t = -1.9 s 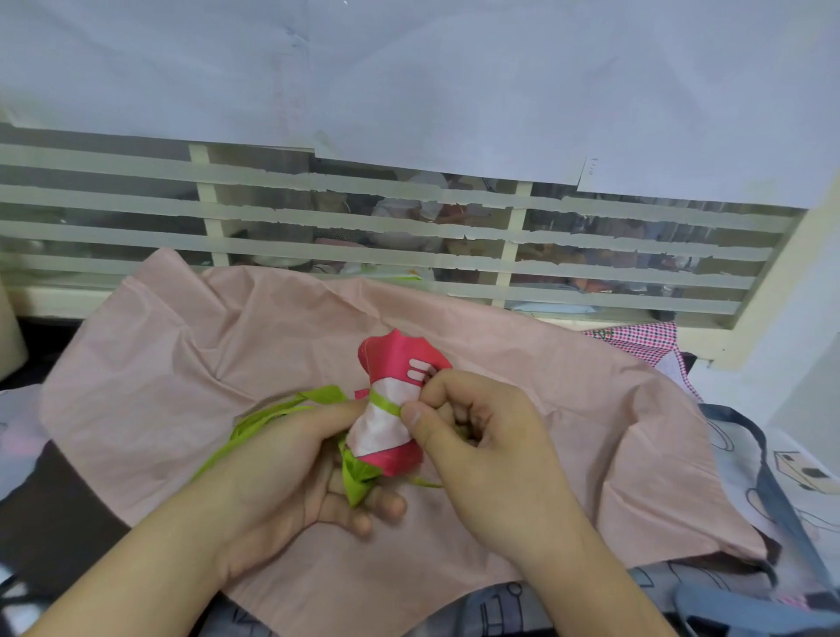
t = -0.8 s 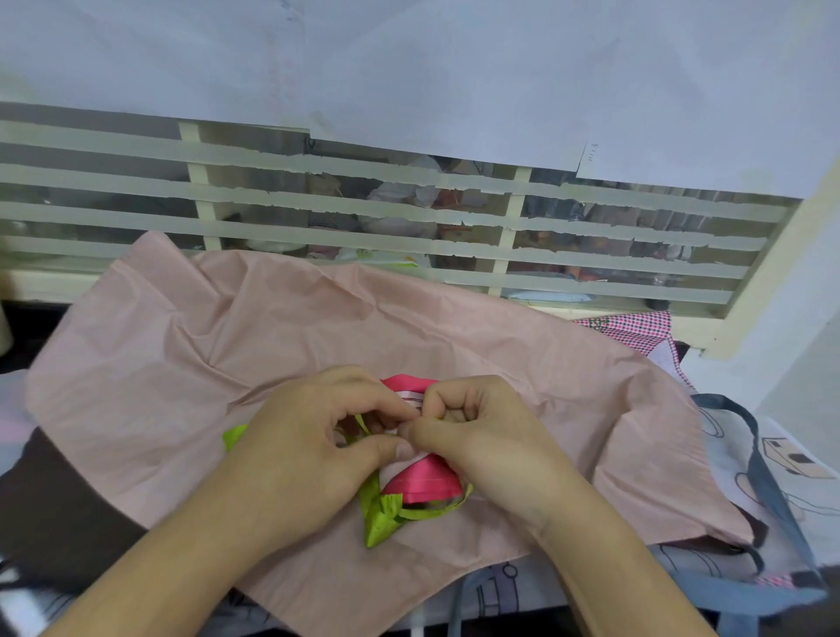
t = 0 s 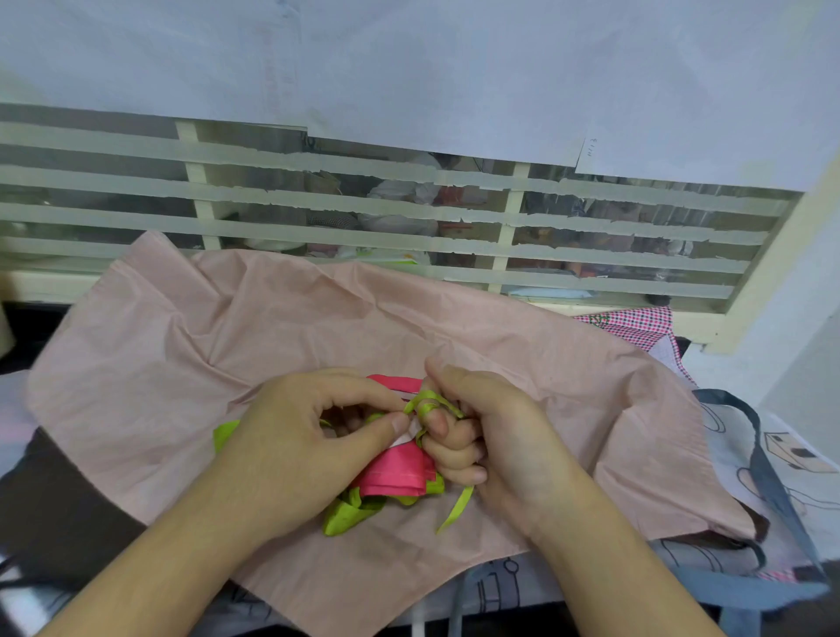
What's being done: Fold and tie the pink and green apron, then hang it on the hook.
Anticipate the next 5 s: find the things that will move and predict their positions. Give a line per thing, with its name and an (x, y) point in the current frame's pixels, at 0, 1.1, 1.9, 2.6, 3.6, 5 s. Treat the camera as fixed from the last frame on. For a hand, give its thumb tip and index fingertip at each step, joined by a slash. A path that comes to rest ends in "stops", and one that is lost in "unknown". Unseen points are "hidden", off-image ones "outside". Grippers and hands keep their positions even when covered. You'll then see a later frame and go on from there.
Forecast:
pink and green apron: (398, 447) (399, 489) (395, 418) (422, 460) (364, 374) (382, 462)
left hand: (406, 426)/(414, 416) (419, 467)/(434, 435) (383, 389)/(400, 358) (421, 457)/(441, 427) (368, 357)/(405, 343) (393, 458)/(413, 438)
right hand: (422, 375)/(442, 427) (401, 447)/(401, 462) (460, 352)/(441, 353) (436, 369)/(435, 392) (398, 399)/(394, 384) (414, 409)/(383, 362)

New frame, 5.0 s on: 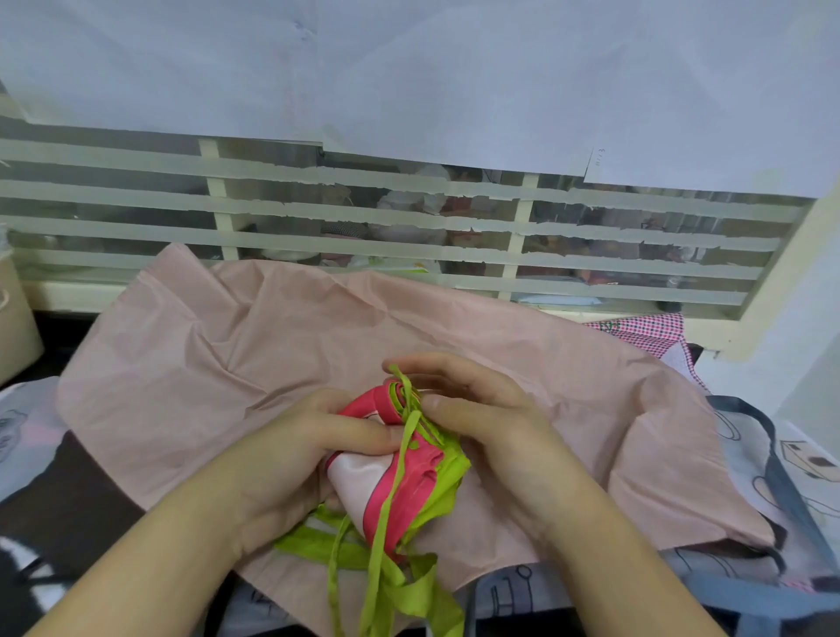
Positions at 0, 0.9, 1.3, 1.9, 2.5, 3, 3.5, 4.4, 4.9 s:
pink and green apron: (396, 466) (407, 463) (401, 463) (422, 427) (426, 445) (401, 462) (405, 461) (438, 482) (444, 496)
left hand: (408, 462)/(426, 443) (415, 445)/(424, 429) (415, 444)/(422, 410) (429, 463)/(431, 423) (419, 424)/(419, 449) (423, 400)/(427, 411) (407, 403)/(436, 373) (452, 438)/(463, 428) (452, 437)/(468, 441)
right hand: (427, 414)/(396, 369) (473, 356)/(464, 364) (416, 397)/(417, 393) (431, 390)/(441, 382) (427, 413)/(452, 406) (430, 422)/(412, 394) (453, 416)/(416, 378) (478, 339)/(424, 383) (416, 381)/(379, 376)

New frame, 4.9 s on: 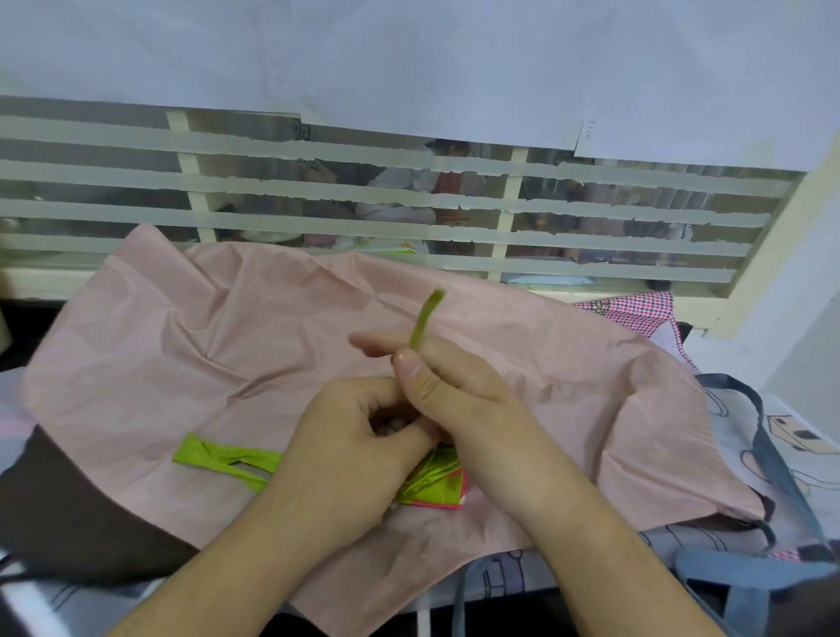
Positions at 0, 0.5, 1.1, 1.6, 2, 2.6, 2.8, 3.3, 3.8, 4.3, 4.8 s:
pink and green apron: (433, 478) (412, 454) (416, 452) (411, 461) (410, 455) (403, 458) (407, 451) (407, 441) (408, 401) (395, 414) (399, 437)
left hand: (441, 419)/(458, 422) (409, 380)/(419, 388) (410, 378)/(415, 384) (419, 382)/(428, 377) (408, 372)/(417, 373) (420, 369)/(411, 370) (403, 369)/(408, 371) (378, 366)/(383, 375) (344, 342)/(353, 350) (328, 338)/(334, 345) (392, 363)/(398, 395)
right hand: (402, 361)/(364, 357) (437, 382)/(434, 391) (441, 369)/(445, 386) (431, 403)/(424, 388) (417, 393)/(439, 397) (419, 401)/(438, 404) (431, 373)/(443, 397) (455, 346)/(443, 373) (490, 330)/(508, 351) (481, 336)/(505, 354) (434, 360)/(424, 305)

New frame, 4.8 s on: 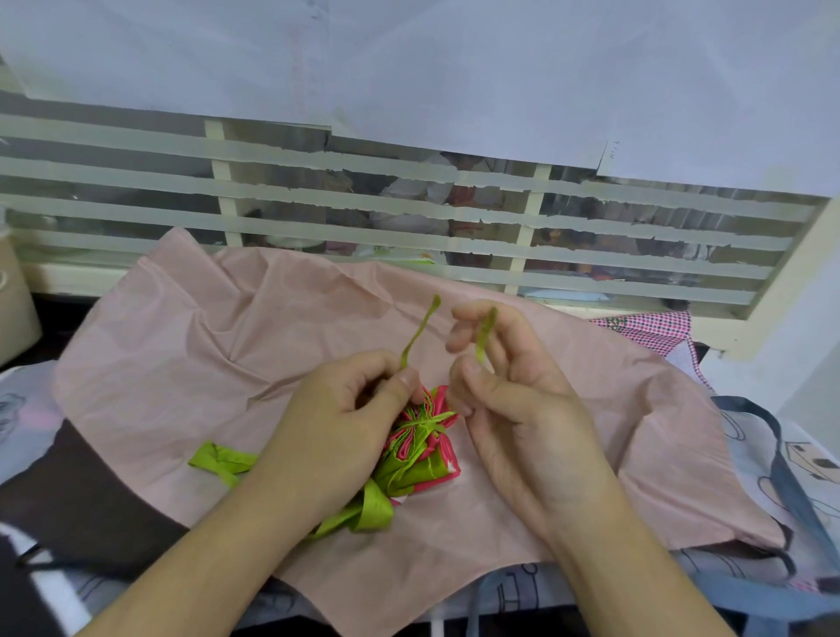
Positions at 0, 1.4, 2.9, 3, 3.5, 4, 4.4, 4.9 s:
pink and green apron: (419, 447) (418, 463) (412, 450) (410, 453) (428, 480) (422, 466) (418, 469) (418, 474)
left hand: (413, 373)/(418, 405) (424, 380)/(412, 381) (389, 372)/(402, 386) (402, 380)/(411, 392) (433, 428)/(452, 449) (423, 391)/(428, 431) (420, 395)/(428, 411) (416, 420)/(419, 387)
right hand: (457, 372)/(449, 318) (428, 403)/(416, 417) (446, 413)/(466, 438) (440, 419)/(461, 449) (426, 389)/(441, 415) (456, 385)/(453, 365) (442, 402)/(448, 415) (421, 422)/(419, 409)

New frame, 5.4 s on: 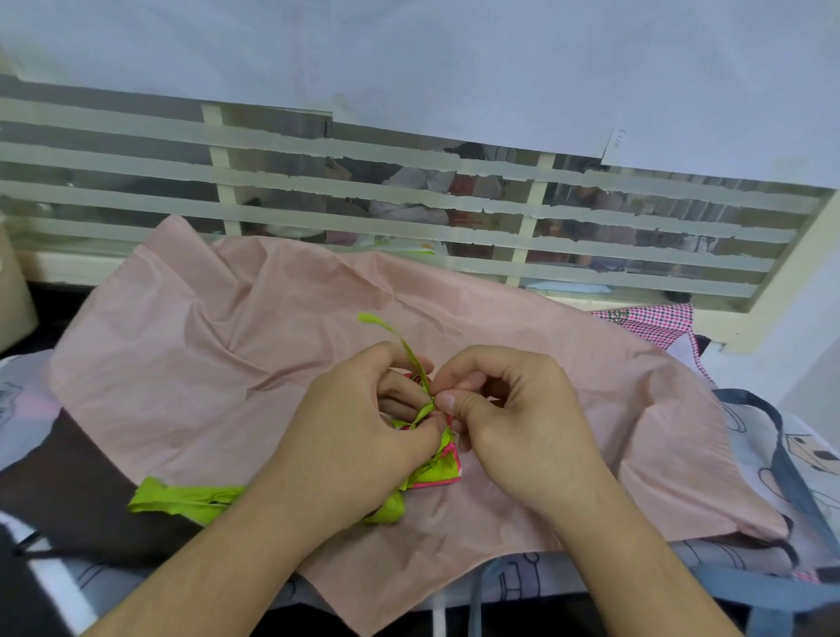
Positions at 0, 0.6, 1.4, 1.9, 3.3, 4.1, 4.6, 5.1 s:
pink and green apron: (434, 456) (421, 439) (422, 434) (426, 426) (402, 415) (491, 331) (467, 258) hidden
left hand: (441, 420)/(434, 376) (412, 401)/(419, 372) (411, 386)/(416, 368) (427, 385)/(379, 351) (363, 371)/(365, 386) (395, 421)/(409, 422) (278, 238)/(254, 287) unknown
right hand: (448, 398)/(433, 396) (437, 396)/(425, 391) (438, 392)/(424, 388) (448, 387)/(442, 410) (468, 380)/(461, 397) (499, 340)/(484, 341) (486, 302)/(467, 289) unknown

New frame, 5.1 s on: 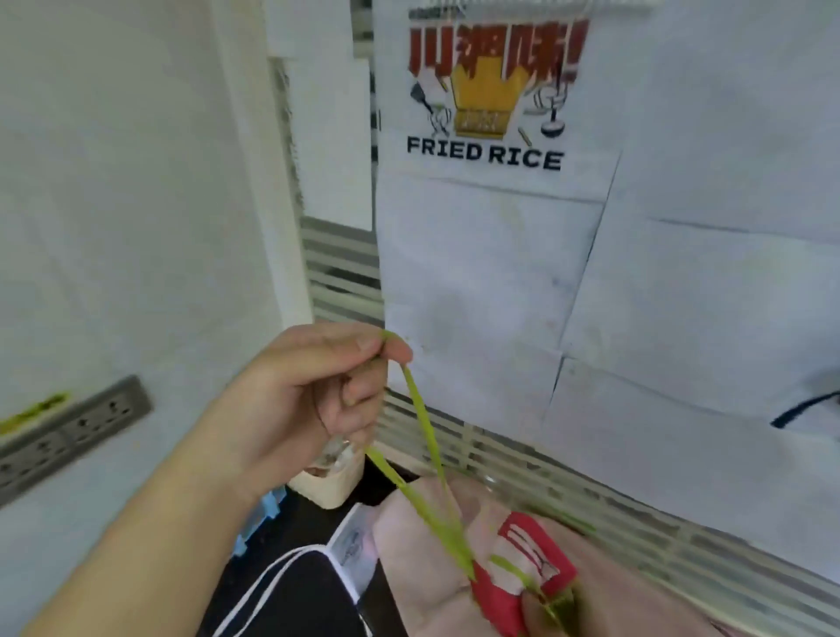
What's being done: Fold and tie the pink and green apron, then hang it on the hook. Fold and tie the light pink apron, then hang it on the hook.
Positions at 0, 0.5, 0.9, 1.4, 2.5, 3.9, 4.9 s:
pink and green apron: (521, 571) outside outside outside hidden hidden hidden
light pink apron: (551, 607) (551, 607) (551, 607) (551, 607) (551, 607) outside (672, 498)
left hand: (385, 361)/(410, 363) outside unknown

